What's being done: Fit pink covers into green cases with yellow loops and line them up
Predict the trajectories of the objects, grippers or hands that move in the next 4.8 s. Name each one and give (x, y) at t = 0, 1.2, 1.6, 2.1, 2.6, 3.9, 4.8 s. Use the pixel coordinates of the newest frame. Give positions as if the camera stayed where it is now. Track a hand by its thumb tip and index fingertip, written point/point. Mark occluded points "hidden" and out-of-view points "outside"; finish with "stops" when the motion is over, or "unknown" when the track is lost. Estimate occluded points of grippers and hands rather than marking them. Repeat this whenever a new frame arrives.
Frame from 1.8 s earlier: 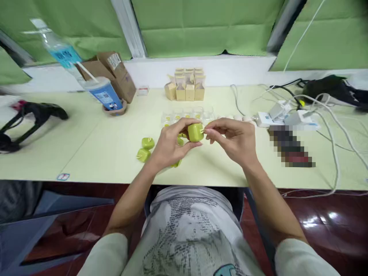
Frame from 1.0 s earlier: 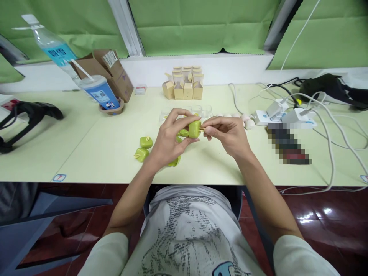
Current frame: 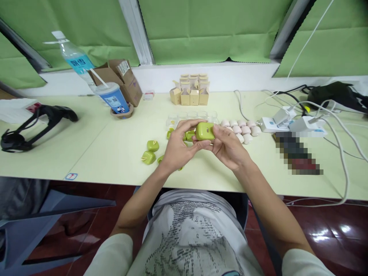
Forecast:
green plastic case: (178, 164) (178, 164) (178, 164) (178, 164) (189, 150) (193, 137) (197, 138)
left hand: (212, 140)/(206, 122) (168, 132)/(168, 123) (164, 138)/(170, 138) (168, 144)/(169, 142) (185, 145)/(190, 129) (205, 149)/(201, 130) (208, 151)/(205, 131)
right hand: (209, 125)/(201, 127) (210, 136)/(207, 141) (198, 139)/(202, 140) (196, 136)/(198, 136) (190, 160)/(186, 145) (203, 139)/(204, 139) (202, 144)/(207, 138)

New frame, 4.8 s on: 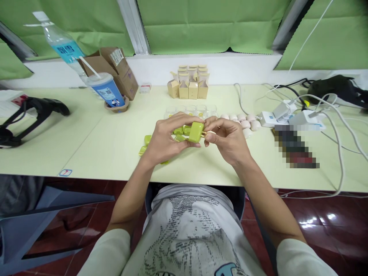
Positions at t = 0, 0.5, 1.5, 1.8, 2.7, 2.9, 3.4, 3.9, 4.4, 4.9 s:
green plastic case: (196, 132) (198, 132) (193, 129) (198, 133) (209, 129) stops
green plastic case: (162, 157) (162, 157) (162, 157) (162, 157) (162, 157) (162, 157) (164, 157) (182, 136) (192, 125) (197, 130)
small yellow loop: (204, 134) (206, 134) (234, 149) hidden hidden hidden hidden hidden hidden hidden
small yellow loop: hidden hidden hidden hidden hidden hidden hidden hidden (201, 126) (205, 132)
left hand: (208, 145)/(205, 124) (210, 151)/(208, 121) (196, 139)/(198, 120) (200, 142)/(201, 126) (170, 122)/(172, 119) (172, 124)/(173, 122) (163, 156)/(168, 148) (181, 127)/(182, 128) (200, 135)/(199, 112) (205, 142)/(203, 121)
right hand: (201, 137)/(206, 132) (203, 135)/(196, 120) (236, 145)/(234, 147) (201, 144)/(201, 140) (215, 131)/(211, 135) (213, 132)/(211, 137) (210, 129)/(203, 128) (183, 148)/(184, 131) (199, 130)/(201, 123) (201, 136)/(204, 130)

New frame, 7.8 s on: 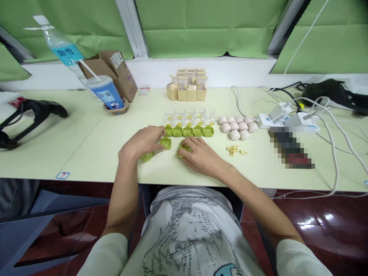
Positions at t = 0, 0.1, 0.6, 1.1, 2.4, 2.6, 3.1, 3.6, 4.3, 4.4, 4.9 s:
green plastic case: (182, 152) (182, 152) (186, 156) (185, 156) (197, 127) (198, 128) (197, 130) (198, 127) (196, 123) (187, 121) (172, 134)
small yellow loop: hidden hidden hidden hidden (205, 126) (205, 128) (203, 130) (205, 125) (193, 166) stops
left hand: (162, 147)/(163, 139) (162, 146)/(164, 138) (160, 143)/(162, 145) (160, 142)/(162, 146) (200, 135)/(197, 119) (202, 137)/(200, 123) (202, 141)/(200, 125) (201, 136)/(200, 121) (200, 131)/(197, 115) (192, 130)/(191, 113) (172, 140)/(179, 128)
right hand: (183, 155)/(181, 155) (183, 154)/(183, 156) (186, 154)/(186, 156) (185, 154)/(186, 156) (201, 130)/(205, 126) (202, 130)/(205, 129) (200, 131)/(204, 130) (203, 127)/(205, 126) (200, 123)/(194, 131) (195, 137)/(194, 142) (186, 158)/(183, 159)

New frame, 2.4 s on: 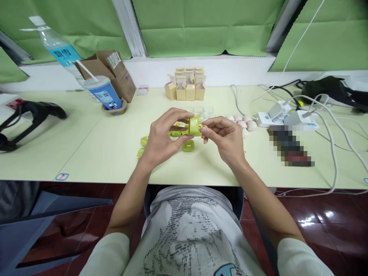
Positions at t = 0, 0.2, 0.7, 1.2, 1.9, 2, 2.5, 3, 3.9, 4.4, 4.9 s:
green plastic case: (195, 126) (196, 128) (194, 129) (196, 127) (194, 122) (185, 121) (171, 134) (178, 143) (175, 140) stops
green plastic case: (188, 146) (188, 146) (188, 146) (188, 146) (188, 146) (188, 146) (188, 146) (188, 146) (188, 146) (195, 146) (197, 148)
small yellow loop: (203, 126) (203, 128) (201, 130) (203, 124) (192, 166) (192, 166) (192, 165) (192, 164) hidden hidden hidden
left hand: (197, 134)/(195, 119) (200, 137)/(198, 122) (200, 141)/(197, 125) (199, 136)/(197, 120) (198, 131)/(195, 114) (190, 130)/(189, 113) (170, 140)/(178, 128) (178, 147)/(182, 143) (171, 141)/(173, 145) (165, 145)/(166, 137) (171, 144)/(171, 139)
right hand: (199, 130)/(203, 126) (199, 130)/(203, 128) (198, 131)/(201, 130) (201, 126)/(203, 125) (198, 122)/(192, 131) (193, 137)/(193, 142) (185, 158)/(182, 159) (200, 163)/(193, 160) (218, 146)/(212, 143) (199, 146)/(197, 148) (201, 144)/(202, 151)

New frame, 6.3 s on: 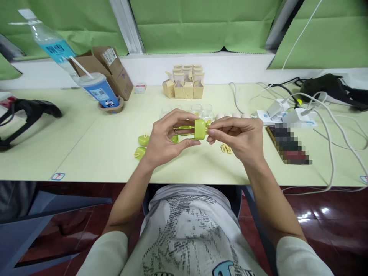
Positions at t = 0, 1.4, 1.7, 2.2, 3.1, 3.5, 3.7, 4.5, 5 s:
green plastic case: (200, 129) (191, 116) (188, 140) (185, 140) (182, 140) stops
green plastic case: (144, 140) (144, 140) (144, 140) (146, 140) (155, 118) (189, 137) (190, 138) (176, 126) (189, 133)
small yellow loop: (208, 126) hidden (224, 146) hidden hidden hidden hidden hidden hidden
small yellow loop: (145, 137) (145, 137) (145, 137) hidden hidden hidden hidden (226, 131) hidden
left hand: (206, 145)/(198, 120) (198, 126)/(190, 107) (184, 144)/(189, 136) (154, 138)/(151, 125) (158, 130)/(156, 108) (194, 152)/(193, 127) (196, 152)/(197, 130) (181, 136)/(178, 119) (199, 145)/(194, 127)
right hand: (206, 133)/(209, 128) (199, 125)/(196, 127) (229, 142)/(223, 145) (193, 150)/(186, 148) (192, 137)/(184, 138) (190, 139)/(187, 137) (196, 136)/(189, 143) (225, 132)/(223, 133) (197, 141)/(197, 142)

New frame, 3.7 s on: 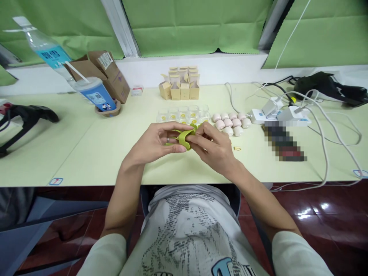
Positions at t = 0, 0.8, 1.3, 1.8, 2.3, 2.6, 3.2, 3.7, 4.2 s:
green plastic case: (185, 139) (172, 127) (184, 135) (196, 141) (190, 140) stops
green plastic case: (136, 156) (136, 156) (136, 156) (142, 157) (141, 143) (170, 126) (184, 124) (183, 127) (188, 126)
small yellow loop: hidden hidden hidden hidden (149, 148) (184, 133) (193, 127) (195, 130) (197, 128)
left hand: (192, 152)/(193, 131) (178, 137)/(174, 121) (196, 145)/(190, 128) (148, 152)/(139, 138) (149, 143)/(149, 133) (173, 120)/(176, 129) (184, 129)/(184, 110) (187, 135)/(189, 115) (192, 132)/(192, 114)
right hand: (192, 137)/(186, 144) (221, 132)/(219, 133) (193, 142)/(193, 143) (201, 141)/(199, 146) (196, 141)/(192, 140) (191, 136)/(188, 137) (197, 132)/(194, 131) stops

